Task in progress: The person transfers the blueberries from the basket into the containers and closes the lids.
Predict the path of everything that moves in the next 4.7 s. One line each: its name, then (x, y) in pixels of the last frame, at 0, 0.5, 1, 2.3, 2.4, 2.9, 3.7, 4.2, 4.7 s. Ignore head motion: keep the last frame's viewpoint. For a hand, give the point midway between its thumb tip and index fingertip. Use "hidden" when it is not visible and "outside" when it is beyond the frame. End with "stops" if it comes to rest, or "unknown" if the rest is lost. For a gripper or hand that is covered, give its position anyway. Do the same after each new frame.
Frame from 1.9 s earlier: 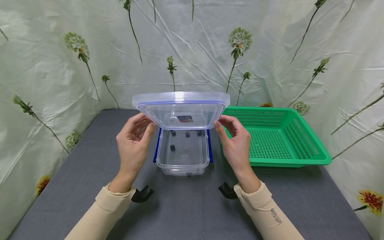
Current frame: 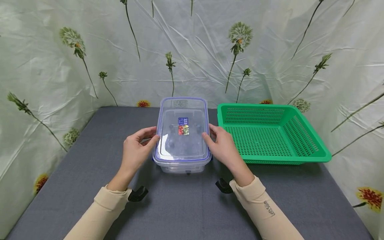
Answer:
clear plastic lid with blue seal: (183, 129) (179, 135) (182, 134) (183, 134) (183, 134) (182, 135) (174, 135) stops
clear plastic container with blue latches: (182, 145) (182, 145) (182, 145) (182, 145) (182, 145) (182, 144) (175, 145) stops
left hand: (156, 132) (153, 136) (156, 138) (157, 138) (157, 137) (157, 137) (151, 138) stops
right hand: (204, 129) (198, 135) (202, 133) (204, 134) (204, 134) (203, 135) (195, 135) stops

